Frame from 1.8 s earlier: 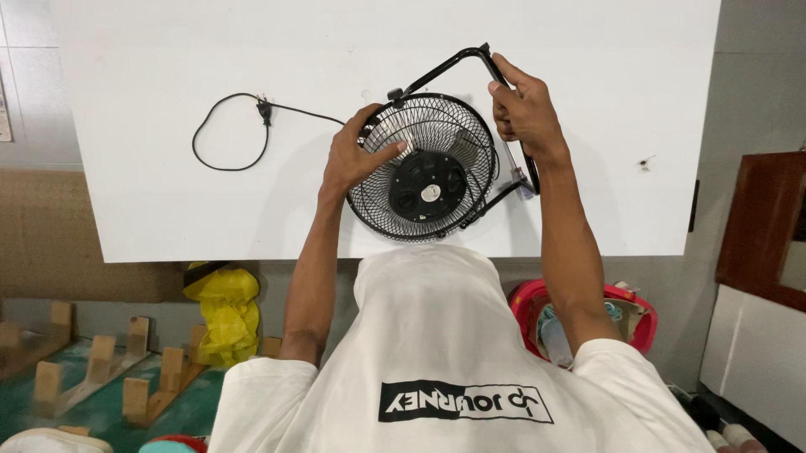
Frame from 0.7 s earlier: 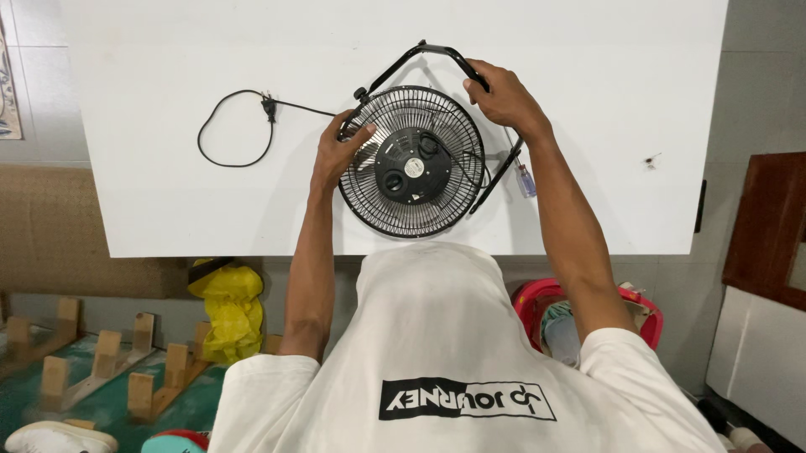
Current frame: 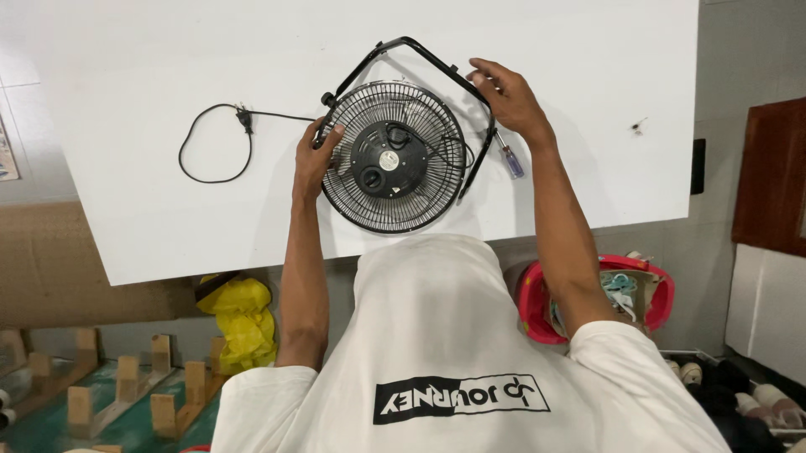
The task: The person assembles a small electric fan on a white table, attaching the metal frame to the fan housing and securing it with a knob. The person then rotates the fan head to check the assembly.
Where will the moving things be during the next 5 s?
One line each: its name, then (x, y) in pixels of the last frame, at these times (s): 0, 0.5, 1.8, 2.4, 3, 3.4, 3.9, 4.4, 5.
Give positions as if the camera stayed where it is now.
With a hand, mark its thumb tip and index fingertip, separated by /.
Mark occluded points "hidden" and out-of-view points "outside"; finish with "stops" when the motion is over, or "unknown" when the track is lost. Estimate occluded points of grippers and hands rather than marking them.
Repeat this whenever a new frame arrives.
small black electric fan with metal stand: (392, 157) (393, 158) (393, 158) (393, 160) (392, 158) (401, 168) (424, 173) (416, 166) (413, 166)
small black rubber washer: hidden (527, 124) (484, 182) (475, 173) (478, 140) (487, 140) (522, 128) (485, 122) (468, 115)
left hand: (341, 127)/(329, 121) (338, 132)/(328, 127) (330, 177)/(339, 173) (320, 176)/(340, 169) (332, 176)/(323, 165) (328, 177)/(345, 175) (344, 180)/(377, 179) (343, 189)/(371, 183) (347, 197)/(370, 187)
right hand: (474, 77)/(472, 62) (542, 131)/(548, 122) (479, 189)/(486, 176) (472, 183)/(474, 175) (476, 146)/(473, 146) (489, 145)/(489, 143) (518, 129)/(521, 127) (475, 124)/(486, 119) (458, 116)/(476, 110)

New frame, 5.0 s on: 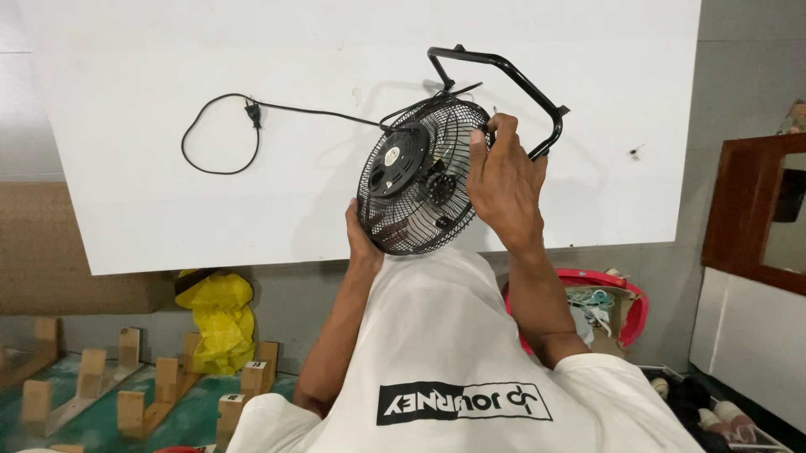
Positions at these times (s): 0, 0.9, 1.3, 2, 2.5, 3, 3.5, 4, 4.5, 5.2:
small black electric fan with metal stand: (423, 175) (417, 171) (417, 167) (421, 164) (425, 163) (430, 160) (442, 159) (457, 156) (468, 155) (470, 154)
small black rubber washer: (486, 130) (482, 126) (477, 129) (485, 155) (510, 170) (515, 186) (514, 200) (489, 192) (482, 184) (488, 182)
left hand: (352, 200)/(375, 192) (415, 239)/(354, 196) (412, 237)/(380, 192) (410, 236)/(378, 187) (412, 233)/(380, 185) (416, 228)/(386, 178) (427, 225)/(399, 175) (441, 223)/(415, 172) (451, 225)/(426, 170) (455, 222)/(432, 170)
right hand: (477, 130)/(493, 126) (473, 127)/(486, 125) (472, 133)/(488, 124) (477, 164)/(493, 147) (527, 176)/(497, 169) (534, 197)/(508, 184) (521, 211)/(513, 195) (482, 201)/(485, 181) (479, 196)/(489, 177) (488, 196)/(499, 174)

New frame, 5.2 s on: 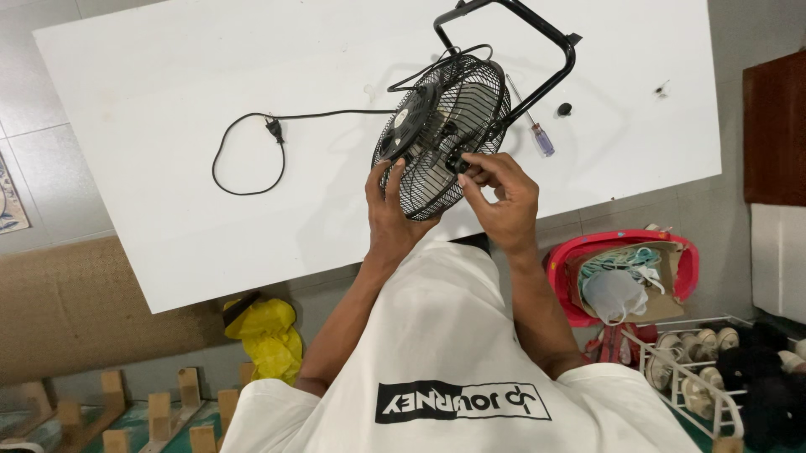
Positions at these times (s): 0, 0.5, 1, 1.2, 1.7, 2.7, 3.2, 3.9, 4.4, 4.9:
left hand: (440, 209)/(399, 161) (442, 212)/(401, 160) (444, 211)/(402, 160) (443, 210)/(402, 161) (443, 212)/(404, 160) (444, 212)/(406, 160) (445, 211)/(406, 158) (443, 210)/(403, 158) (438, 213)/(402, 159) (424, 220)/(398, 161)
right hand: (461, 179)/(467, 154) (461, 177)/(463, 154) (460, 175)/(469, 157) (460, 176)/(479, 169) (469, 174)/(475, 152) (450, 171)/(469, 154) (447, 171)/(467, 149) (524, 130)/(517, 99) (518, 126)/(500, 117) (488, 156)/(476, 145)

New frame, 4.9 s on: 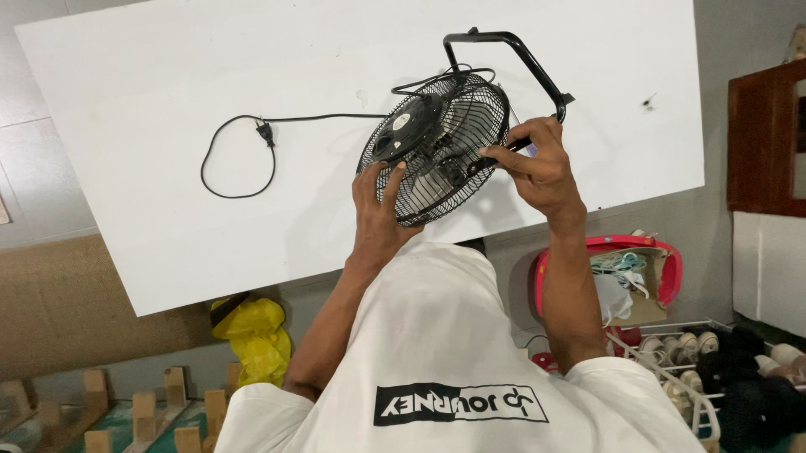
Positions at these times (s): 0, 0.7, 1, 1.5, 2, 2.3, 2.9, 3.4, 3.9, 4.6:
small black electric fan with metal stand: (435, 150) (414, 157) (410, 156) (405, 165) (402, 175) (402, 173) (400, 163) (402, 158) stops
left hand: (425, 224)/(403, 164) (396, 232)/(387, 160) (392, 231)/(392, 154) (391, 240)/(390, 173) (392, 251)/(383, 193) (391, 247)/(378, 190) (388, 232)/(372, 168) (390, 233)/(363, 164) (411, 222)/(385, 164) (407, 225)/(425, 185)
right hand: (492, 162)/(481, 150) (479, 175)/(470, 162) (475, 176)/(468, 163) (460, 201)/(453, 189) (447, 217)/(437, 204) (446, 212)/(437, 197) (443, 191)/(441, 183) (440, 185)/(433, 182) (437, 181)/(430, 172) (440, 179)/(435, 171)

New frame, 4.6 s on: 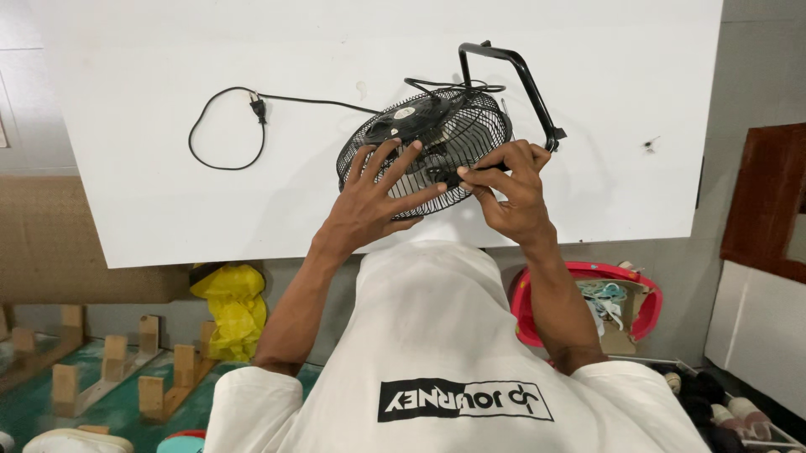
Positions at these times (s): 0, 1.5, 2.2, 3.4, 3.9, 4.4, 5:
left hand: (418, 224)/(445, 187) (440, 217)/(431, 163) (435, 219)/(437, 172) (436, 218)/(436, 170) (432, 219)/(435, 169) (433, 217)/(436, 168) (432, 219)/(432, 179)
right hand: (461, 183)/(460, 174) (456, 188)/(458, 176) (459, 184)/(459, 170) (437, 196)/(447, 170) (440, 190)/(448, 169) (437, 191)/(448, 174) (462, 184)/(463, 160)

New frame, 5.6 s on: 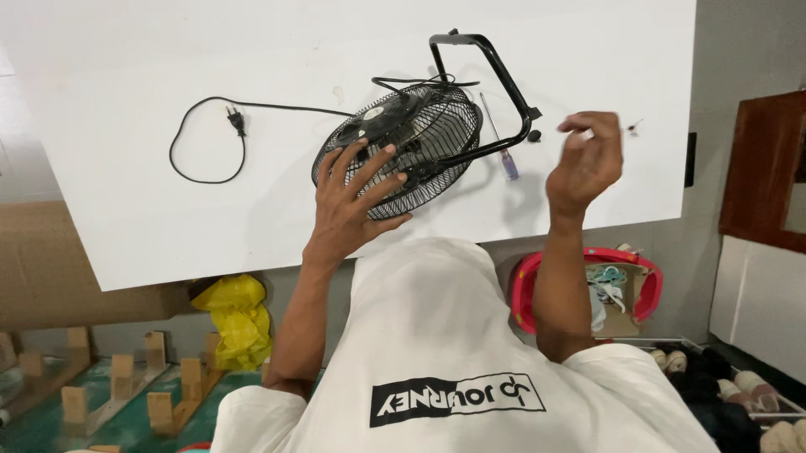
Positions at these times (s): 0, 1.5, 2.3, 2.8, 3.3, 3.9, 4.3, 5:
small black electric fan with metal stand: (398, 151) (398, 149) (438, 146) (447, 166) (435, 185) (425, 186) stops
black screw knob: (534, 136) (571, 100) (549, 17) (503, 9) (470, 23) (469, 31) (480, 48) (461, 182)
left hand: (410, 218)/(402, 178) (409, 210)/(399, 158) (452, 203)/(399, 141) (477, 231)/(418, 174) (399, 175)/(374, 141) (459, 110)/(438, 47) (467, 122)/(438, 47) (471, 136)/(444, 66)
right hand: (576, 130)/(573, 119) (566, 106)/(573, 83) (559, 26)/(543, 9) (511, 17)/(490, 6) (476, 29)/(454, 21) (476, 38)/(453, 27) (490, 65)/(471, 38) (458, 192)/(461, 169)

